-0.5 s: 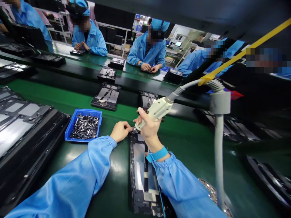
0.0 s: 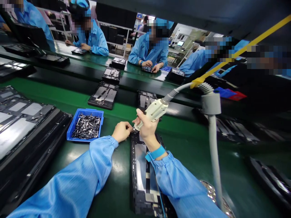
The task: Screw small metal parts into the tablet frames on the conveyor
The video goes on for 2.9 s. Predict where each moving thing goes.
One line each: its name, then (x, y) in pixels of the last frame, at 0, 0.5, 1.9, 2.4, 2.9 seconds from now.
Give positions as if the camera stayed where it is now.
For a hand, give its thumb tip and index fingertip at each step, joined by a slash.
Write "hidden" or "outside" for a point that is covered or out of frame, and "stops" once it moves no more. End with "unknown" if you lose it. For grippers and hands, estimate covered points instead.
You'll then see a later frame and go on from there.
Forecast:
cream electric screwdriver: (154, 112) (155, 112) hidden outside (277, 213)
black tablet frame with silver panels: (147, 173) (147, 173) (146, 152) (133, 101) (133, 101)
black tablet frame with silver panels: (147, 101) (147, 101) (147, 101) (147, 101) (141, 94)
left hand: (131, 129)/(132, 131) (131, 129)/(132, 131) (142, 152)/(134, 148) (148, 96)/(142, 94) (124, 88)/(122, 92)

